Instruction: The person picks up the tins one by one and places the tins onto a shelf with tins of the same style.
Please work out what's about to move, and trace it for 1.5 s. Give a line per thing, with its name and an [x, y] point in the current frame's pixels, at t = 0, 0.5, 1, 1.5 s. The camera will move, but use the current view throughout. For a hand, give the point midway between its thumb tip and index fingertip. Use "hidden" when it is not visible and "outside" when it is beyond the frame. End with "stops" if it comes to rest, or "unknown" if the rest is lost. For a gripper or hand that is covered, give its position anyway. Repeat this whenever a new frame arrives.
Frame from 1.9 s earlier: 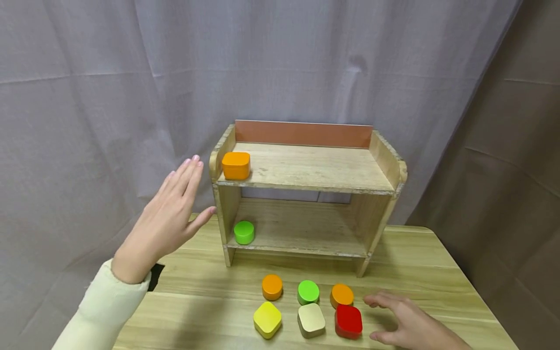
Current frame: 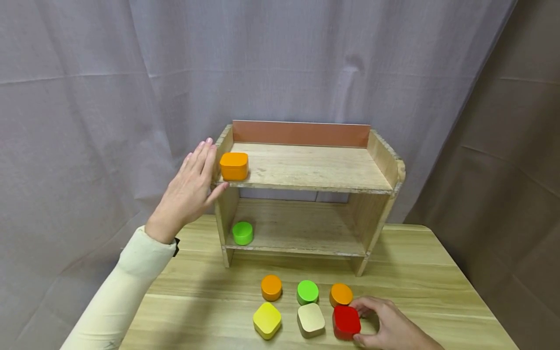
red square tin: [347, 322] [344, 309] [339, 283] [325, 249]
right hand: [358, 322] [357, 309] [353, 283] [341, 248]

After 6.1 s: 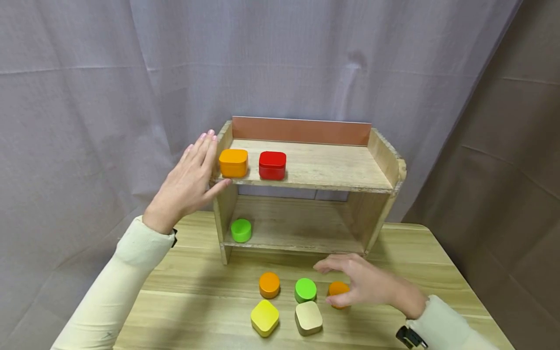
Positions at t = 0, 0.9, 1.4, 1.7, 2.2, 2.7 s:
gold square tin: [308, 318] [308, 319] [306, 322] [306, 324] [309, 318] [312, 296]
right hand: [327, 282] [319, 314] [316, 320] [316, 321] [318, 315] [323, 295]

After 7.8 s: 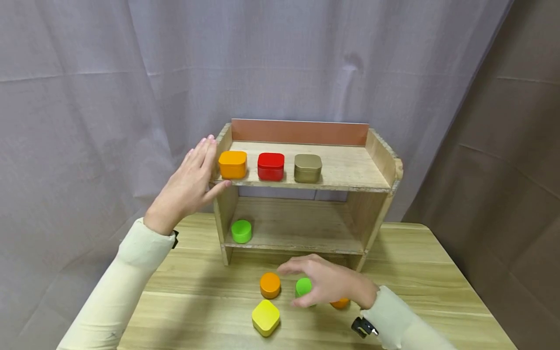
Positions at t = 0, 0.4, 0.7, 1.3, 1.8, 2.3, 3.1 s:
yellow square tin: [266, 318] [266, 318] [266, 318] [265, 318] [269, 319] [284, 305] [323, 246]
right hand: [292, 285] [283, 302] [278, 309] [274, 313] [277, 318] [291, 304] [333, 247]

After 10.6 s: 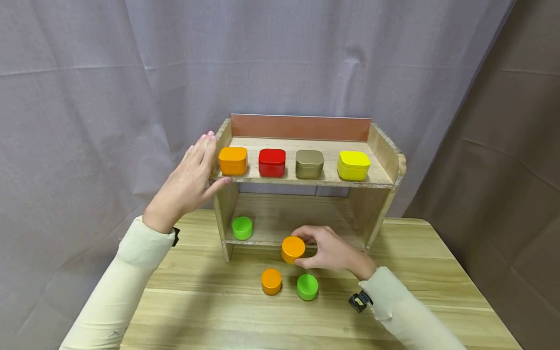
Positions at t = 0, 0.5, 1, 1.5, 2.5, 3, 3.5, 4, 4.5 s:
orange round tin: [293, 250] [279, 238] [273, 230] stops
right hand: [301, 250] [289, 238] [283, 229] [282, 228] [313, 246] [321, 261] [319, 279] [317, 286] [316, 288]

